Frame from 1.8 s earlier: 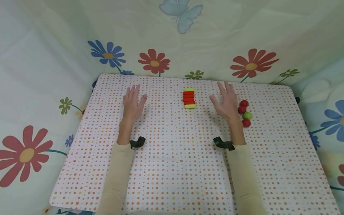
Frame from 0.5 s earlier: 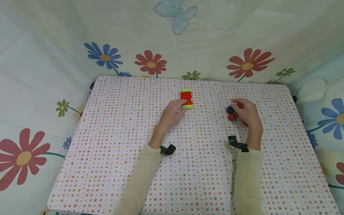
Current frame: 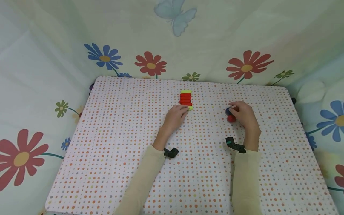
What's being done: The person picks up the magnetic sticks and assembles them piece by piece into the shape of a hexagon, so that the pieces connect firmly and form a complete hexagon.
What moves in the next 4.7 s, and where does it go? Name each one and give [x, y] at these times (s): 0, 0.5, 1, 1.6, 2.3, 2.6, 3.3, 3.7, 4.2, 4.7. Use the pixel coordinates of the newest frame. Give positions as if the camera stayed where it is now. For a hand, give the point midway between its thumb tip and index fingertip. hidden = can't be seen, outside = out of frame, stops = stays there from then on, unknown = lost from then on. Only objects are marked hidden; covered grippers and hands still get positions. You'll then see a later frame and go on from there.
yellow-green magnetic stick: [189, 108] [188, 109] [186, 111] [153, 105] [160, 106] [161, 107] [163, 107] [163, 108] [164, 109] [164, 112]
blue magnetic ball: [228, 111] [228, 109] [227, 109] [211, 97] [179, 106] [177, 108] [176, 108] stops
left hand: [196, 110] [194, 113] [191, 112] [160, 104] [167, 104] [168, 105] [170, 106] [170, 106] [172, 107] [175, 110]
right hand: [237, 107] [234, 108] [233, 107] [219, 94] [188, 106] [186, 107] [185, 107] stops

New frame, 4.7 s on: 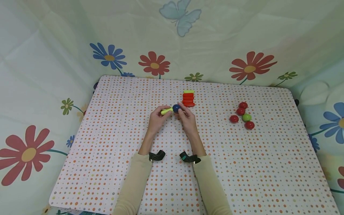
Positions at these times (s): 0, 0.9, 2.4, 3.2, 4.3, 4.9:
yellow-green magnetic stick: [167, 111] [165, 116] [162, 116] hidden hidden [147, 117]
blue magnetic ball: [176, 108] [171, 110] [166, 112] [167, 115] [167, 113] hidden
red magnetic stick: [189, 105] [189, 105] [187, 105] [187, 108] [175, 112] [168, 113]
right hand: [186, 106] [183, 110] [196, 108] [194, 108] [185, 109] [195, 108]

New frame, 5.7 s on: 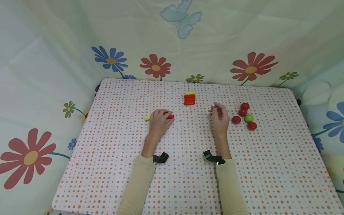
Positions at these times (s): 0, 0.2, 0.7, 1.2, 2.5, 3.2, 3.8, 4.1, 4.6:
yellow-green magnetic stick: [148, 118] [148, 118] [148, 118] [148, 118] [149, 118] [149, 117] [143, 120] stops
green magnetic ball: [249, 118] [249, 118] [249, 118] [251, 118] [181, 114] [180, 115] [171, 112] stops
left hand: [181, 115] [181, 115] [181, 116] [180, 116] [182, 116] [182, 116] [175, 111] [171, 110] [178, 112]
right hand: [222, 105] [243, 106] [259, 114] [259, 116] [188, 113] [187, 114] [189, 114] stops

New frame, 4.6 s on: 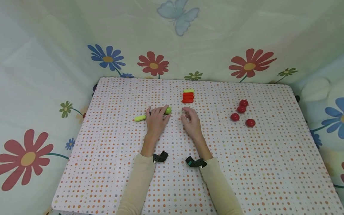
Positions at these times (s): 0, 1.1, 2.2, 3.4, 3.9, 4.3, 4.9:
red magnetic stick: [188, 101] [185, 105] [182, 111] [180, 112] [179, 112] [171, 112] [171, 112]

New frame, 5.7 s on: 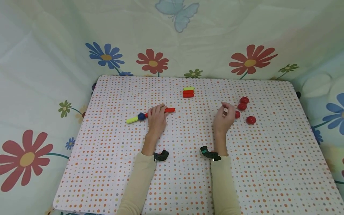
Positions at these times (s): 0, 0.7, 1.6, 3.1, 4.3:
red magnetic ball: [237, 114] [236, 114] [182, 110] [178, 109] [173, 107]
right hand: [230, 105] [242, 110] [189, 109] stops

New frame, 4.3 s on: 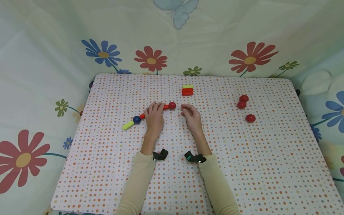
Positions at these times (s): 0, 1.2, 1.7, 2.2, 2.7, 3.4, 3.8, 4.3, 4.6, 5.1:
yellow-green magnetic stick: [128, 125] [127, 130] [126, 129] [126, 129] [125, 131] [126, 130] [126, 130] [123, 131] [122, 132] [121, 133]
blue magnetic ball: [137, 119] [134, 122] [134, 122] [134, 122] [133, 123] [133, 123] [133, 123] [130, 123] [130, 124] [128, 125]
red magnetic stick: [143, 116] [141, 117] [141, 117] [141, 117] [140, 118] [140, 117] [141, 117] [138, 117] [138, 118] [135, 119]
red magnetic ball: [172, 106] [168, 106] [168, 109] [169, 108] [167, 107] [168, 107] [168, 107] [162, 106] [163, 106] hidden
red magnetic stick: [188, 94] [186, 96] [184, 101] [185, 101] [180, 104] [178, 107] [178, 107] [174, 107] [173, 107] [170, 107]
left hand: [170, 109] [174, 106] [177, 108] [177, 107] [175, 106] [176, 106] [176, 107] [175, 105] stops
right hand: [191, 106] [194, 97] [192, 101] [190, 100] [186, 103] [183, 106] [183, 105] [186, 101] stops

